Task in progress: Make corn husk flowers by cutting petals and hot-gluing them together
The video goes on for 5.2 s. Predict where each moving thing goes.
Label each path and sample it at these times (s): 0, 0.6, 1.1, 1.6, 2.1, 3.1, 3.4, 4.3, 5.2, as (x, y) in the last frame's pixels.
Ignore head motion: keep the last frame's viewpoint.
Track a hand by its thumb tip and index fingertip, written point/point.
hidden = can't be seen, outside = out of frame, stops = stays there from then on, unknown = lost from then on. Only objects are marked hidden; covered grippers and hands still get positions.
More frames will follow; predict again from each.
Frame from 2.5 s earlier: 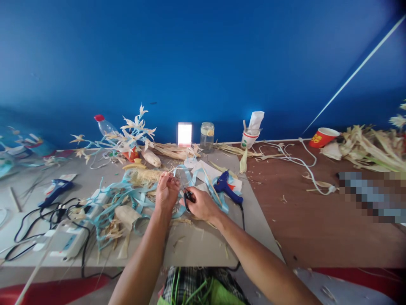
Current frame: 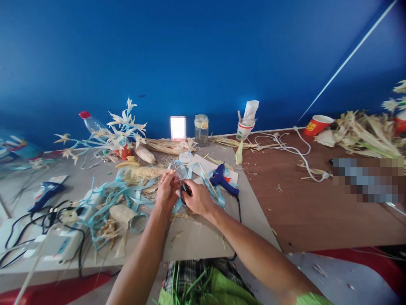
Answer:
black-handled scissors: (184, 188) (189, 185) (194, 183) (199, 199) stops
thin corn husk strip: (174, 171) (173, 172) (172, 171) (176, 173) (188, 175) (191, 178) stops
left hand: (176, 172)/(172, 174) (173, 171)/(169, 174) (174, 171)/(170, 172) (178, 172)/(176, 173) (186, 176)/(185, 177) (191, 179)/(190, 179) stops
right hand: (181, 191)/(179, 183) (183, 185)/(184, 182) (196, 188)/(196, 176) (196, 177)/(192, 174) (189, 177)/(189, 180) (189, 178)/(196, 183) (188, 177)/(194, 184) (190, 179)/(188, 183) (193, 175)/(190, 179)

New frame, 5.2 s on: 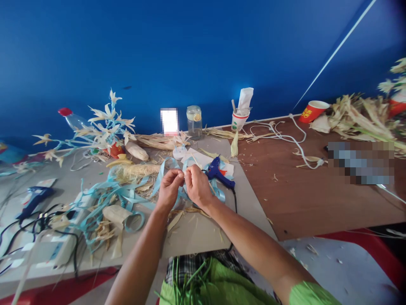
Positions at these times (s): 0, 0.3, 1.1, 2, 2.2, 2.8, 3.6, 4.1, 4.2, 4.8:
thin corn husk strip: (185, 173) (186, 173) (185, 174) (185, 174) (185, 174) (185, 173) (189, 166) (192, 164) stops
left hand: (182, 175)/(182, 175) (186, 175)/(185, 177) (182, 177)/(184, 179) (185, 173)/(185, 180) (183, 175)/(185, 179) (185, 176)/(186, 180) (160, 168)/(162, 171) (171, 171)/(172, 176) (168, 171)/(170, 175) (165, 169)/(167, 174)
right hand: (186, 171)/(184, 175) (187, 170)/(186, 175) (187, 169)/(190, 178) (187, 170)/(188, 177) (185, 171)/(187, 178) (187, 174)/(184, 173) (192, 168)/(191, 166) (194, 166)/(194, 164) stops

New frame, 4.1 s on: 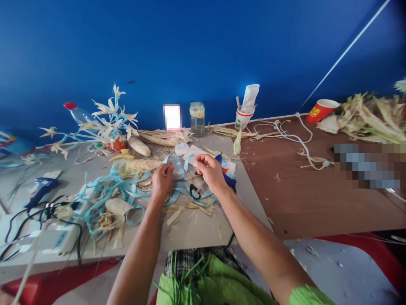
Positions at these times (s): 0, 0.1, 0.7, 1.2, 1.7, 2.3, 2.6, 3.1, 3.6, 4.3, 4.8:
corn husk petal: (174, 217) (174, 217) (174, 217) (174, 217) (174, 217) (174, 217) (174, 217) (174, 220) (172, 181) (184, 168) (186, 171)
thin corn husk strip: (193, 160) (194, 160) (194, 160) (193, 161) (192, 160) (191, 160) (192, 160) (192, 162) (190, 162) (187, 165) (188, 168)
left hand: (172, 167)/(173, 172) (169, 167)/(171, 171) (166, 165)/(168, 169) (173, 167)/(176, 166) (159, 164)/(161, 162) (174, 167)/(178, 164) (181, 168)/(185, 164) (177, 211)/(177, 211) (174, 175)/(171, 179) (183, 168)/(184, 167) (187, 171)/(186, 174)
right hand: (196, 162)/(195, 160) (195, 162)/(195, 160) (195, 162)/(195, 160) (194, 163)/(194, 161) (194, 164)/(194, 161) (194, 164)/(193, 161) (193, 164)/(193, 162) (193, 166)/(192, 163) (192, 166)/(192, 163) (183, 171)/(184, 165) (188, 168)/(190, 170)

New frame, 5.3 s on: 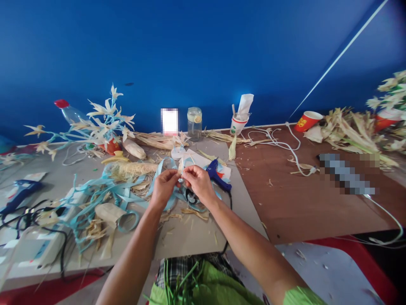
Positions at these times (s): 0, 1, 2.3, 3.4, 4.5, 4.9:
corn husk petal: (181, 169) (180, 170) (163, 165) (163, 164) (166, 164) (167, 164)
left hand: (182, 173)/(181, 174) (184, 175)/(184, 176) (169, 168)/(169, 171) (169, 169)/(169, 172) (172, 170)/(172, 171) (173, 171)/(173, 170)
right hand: (183, 173)/(184, 173) (182, 173)/(184, 174) (229, 157)/(225, 156) (194, 165)/(193, 161) (173, 173)/(174, 175) (175, 171)/(176, 174)

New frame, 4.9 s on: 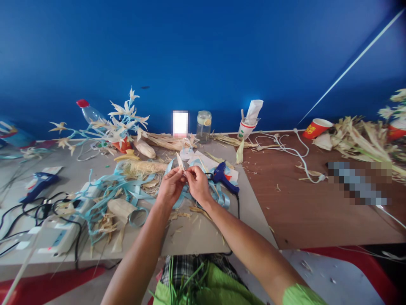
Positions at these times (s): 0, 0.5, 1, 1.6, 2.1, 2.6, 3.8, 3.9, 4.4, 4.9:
corn husk petal: (180, 163) (180, 163) (189, 168) (189, 164) (193, 165) (191, 166) (186, 164) (181, 161) (171, 159) (173, 160)
left hand: (184, 170)/(184, 170) (184, 169)/(182, 170) (191, 171)/(190, 172) (189, 170)/(189, 173) (194, 173)/(193, 175) (193, 173)/(192, 176) (189, 172)/(188, 174) (185, 169)/(184, 172) (174, 166)/(175, 169) (177, 167)/(178, 171)
right hand: (185, 171)/(186, 173) (189, 170)/(188, 168) (194, 167)/(189, 167) (197, 165)/(198, 165) (194, 167)/(193, 170) (192, 170)/(192, 174) (196, 166)/(195, 165) (195, 166)/(193, 166) (183, 195)/(181, 198) (185, 189)/(184, 195)

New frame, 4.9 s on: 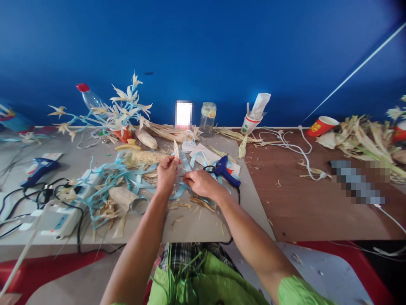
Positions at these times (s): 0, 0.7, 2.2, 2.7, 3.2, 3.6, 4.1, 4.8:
blue hot glue gun: (225, 170) hidden (234, 152) (234, 152) (206, 160) (221, 161) (245, 150) (222, 163)
corn husk petal: (176, 150) (178, 151) (179, 151) (178, 151) (188, 160) (185, 156) (187, 156) (176, 150)
light blue ribbon: (194, 161) (194, 161) (194, 161) (221, 152) (198, 165) (197, 164) (202, 169) (202, 169)
left hand: (179, 157)/(180, 162) (181, 159)/(182, 163) (181, 159)/(182, 163) (182, 159)/(182, 163) (191, 169)/(189, 170) (189, 165)/(186, 169) (187, 164)/(186, 166) (179, 156)/(180, 161)
right hand: (186, 180)/(185, 186) (211, 163)/(206, 165) (234, 165)/(238, 154) (227, 161)/(229, 162) (205, 172)/(205, 159) (214, 167)/(213, 159) (244, 150)/(232, 149) (220, 168)/(210, 166)

